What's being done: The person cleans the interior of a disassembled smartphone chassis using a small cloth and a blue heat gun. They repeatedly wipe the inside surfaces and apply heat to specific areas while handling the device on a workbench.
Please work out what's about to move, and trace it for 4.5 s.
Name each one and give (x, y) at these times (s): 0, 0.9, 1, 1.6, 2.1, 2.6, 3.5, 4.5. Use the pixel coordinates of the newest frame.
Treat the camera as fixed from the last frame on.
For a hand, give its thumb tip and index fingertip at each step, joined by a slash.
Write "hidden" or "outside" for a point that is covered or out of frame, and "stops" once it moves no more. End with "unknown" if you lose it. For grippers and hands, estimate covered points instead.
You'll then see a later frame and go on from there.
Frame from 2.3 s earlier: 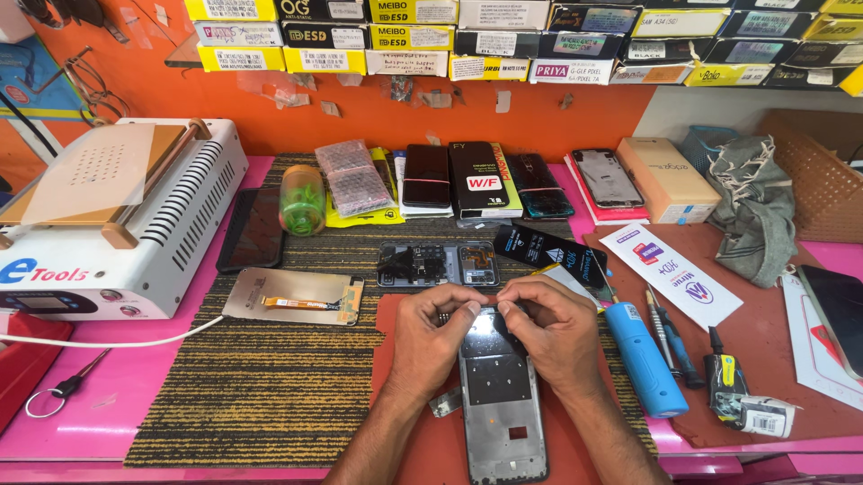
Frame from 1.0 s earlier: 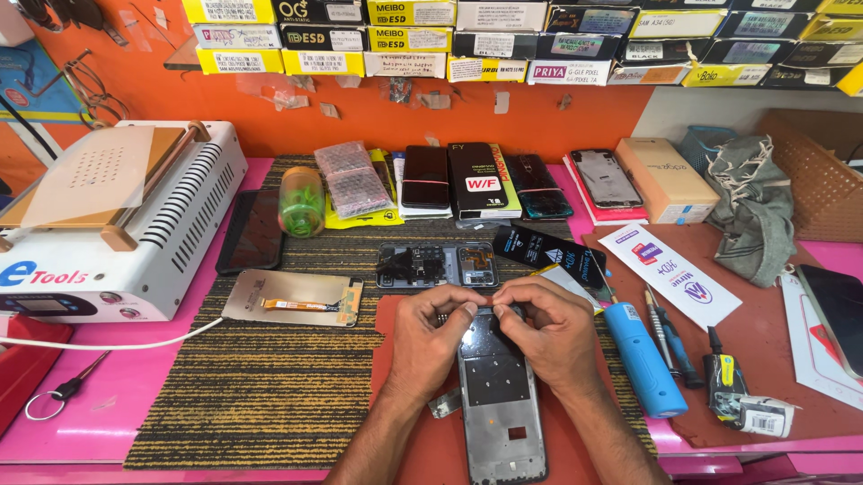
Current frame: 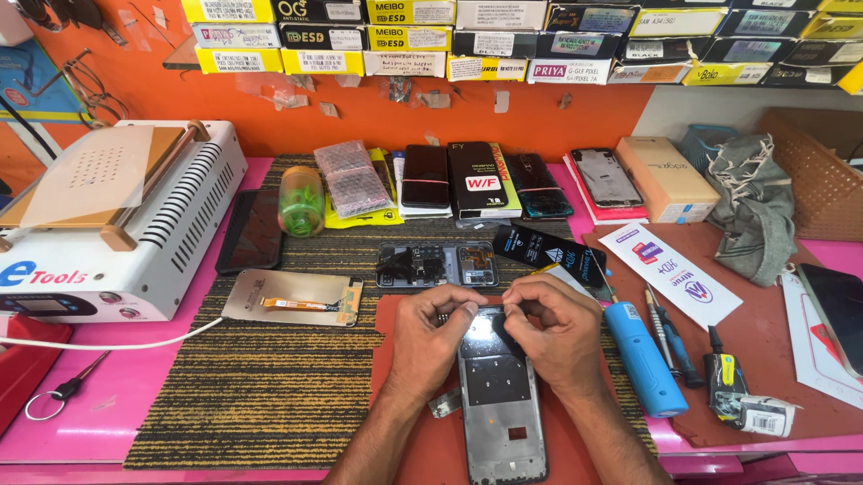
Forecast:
gray smartphone chassis: (500, 392) (502, 392) (503, 392) (502, 392) (502, 392) (500, 392) (503, 394) (523, 340)
left hand: (472, 308)/(484, 304) (473, 307)/(487, 304) (474, 307)/(488, 303) (473, 305)/(487, 303) (472, 307)/(486, 301) (480, 305)/(484, 305) (481, 308)/(486, 306) (447, 310)/(440, 291)
right hand: (510, 308)/(509, 299) (504, 306)/(502, 299) (506, 305)/(504, 297) (503, 307)/(501, 297) (501, 308)/(498, 299) (503, 310)/(497, 299) (497, 307)/(497, 295) (526, 292)/(527, 284)

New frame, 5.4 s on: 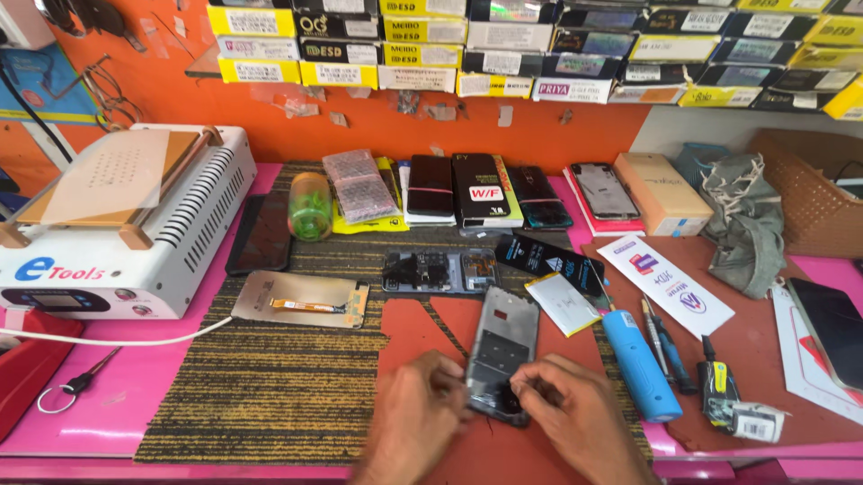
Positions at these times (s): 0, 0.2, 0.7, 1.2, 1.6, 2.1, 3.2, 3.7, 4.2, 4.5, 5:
gray smartphone chassis: (502, 353) (498, 353) (499, 352) (499, 353) (498, 353) (500, 347) (499, 351) (498, 350) (501, 350) (498, 352) (483, 342)
left hand: (458, 393)/(456, 382) (452, 391)/(459, 377) (465, 420)/(473, 410) (464, 423)/(472, 410) (464, 422)/(474, 409) (472, 430)/(477, 421) (470, 433)/(480, 421) (469, 430)/(477, 418) (468, 433)/(480, 421) (472, 434)/(480, 422) (477, 426)/(487, 399)
right hand: (524, 390)/(521, 379) (519, 413)/(518, 401) (501, 425)/(501, 406) (498, 426)/(500, 411) (495, 425)/(496, 411) (502, 428)/(497, 409) (501, 422)/(502, 415) (499, 417)/(503, 414) (503, 427)/(500, 405) (505, 430)/(500, 410) (517, 423)/(515, 404)

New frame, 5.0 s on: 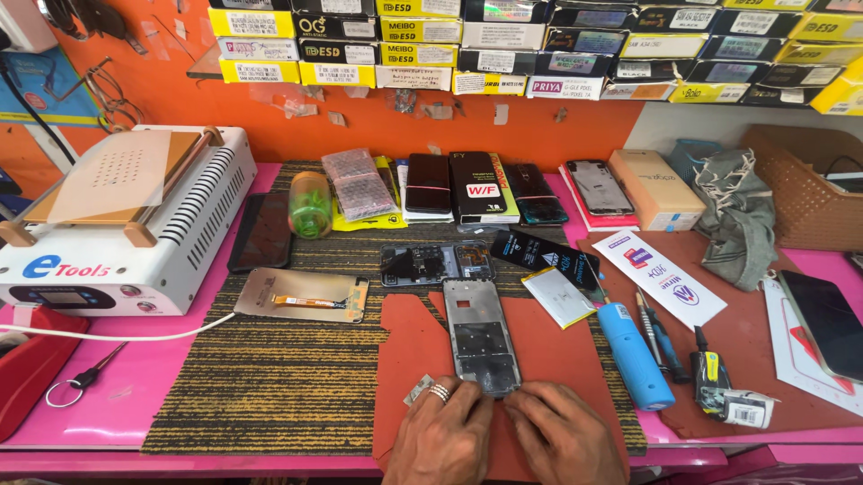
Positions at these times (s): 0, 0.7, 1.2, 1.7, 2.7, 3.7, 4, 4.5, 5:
gray smartphone chassis: (480, 335) (480, 336) (479, 334) (481, 336) (483, 330) (484, 337) (502, 322) (475, 312) (476, 336)
left hand: (475, 416)/(485, 391) (478, 413)/(486, 393) (478, 414)/(486, 397) (476, 417)/(489, 395) (480, 412)/(489, 400) (467, 376)/(453, 368) (463, 324)/(462, 300) (476, 263)/(478, 249) (478, 270)/(482, 267)
right hand: (514, 414)/(513, 395) (509, 400)/(509, 385) (506, 404)/(503, 388) (521, 413)/(507, 399) (525, 416)/(507, 398) (520, 397)/(520, 366) (524, 352)/(530, 318) (491, 265)/(489, 241) (500, 271)/(490, 268)

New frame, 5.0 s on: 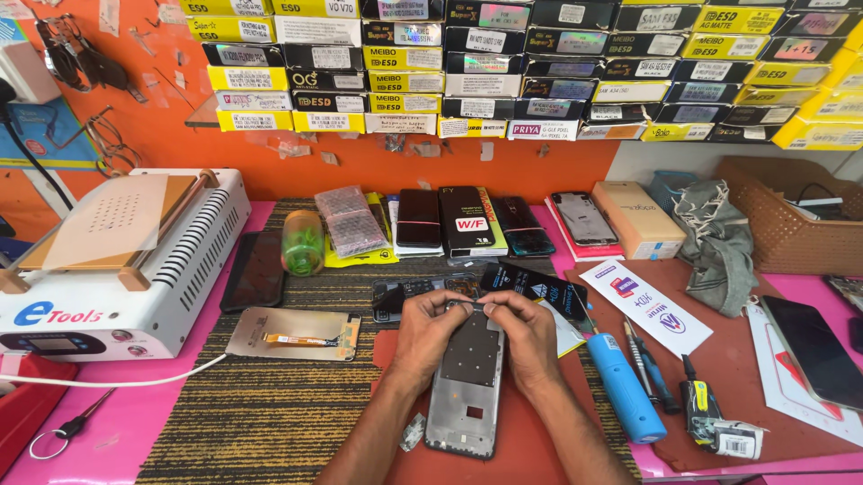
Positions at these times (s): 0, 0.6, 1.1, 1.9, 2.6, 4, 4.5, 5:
gray smartphone chassis: (468, 375) (468, 385) (472, 385) (478, 384) (479, 384) (496, 423) (509, 395) (511, 397)
small metal razor blade: (413, 432) (413, 432) (413, 432) (413, 432) (413, 432) (413, 431) (425, 402) (463, 397)
left hand: (468, 308)/(473, 305) (470, 309)/(472, 314) (471, 311)/(477, 311) (479, 325)/(480, 312) (481, 325)/(481, 312) (404, 451)/(393, 425) (416, 414)/(414, 409) (445, 364)/(446, 358)
right hand: (490, 308)/(480, 306) (484, 312)/(477, 312) (491, 308)/(481, 310) (491, 309)/(483, 311) (489, 311)/(483, 311) (496, 473)/(466, 379) (489, 416)/(475, 363) (465, 398)/(472, 391)

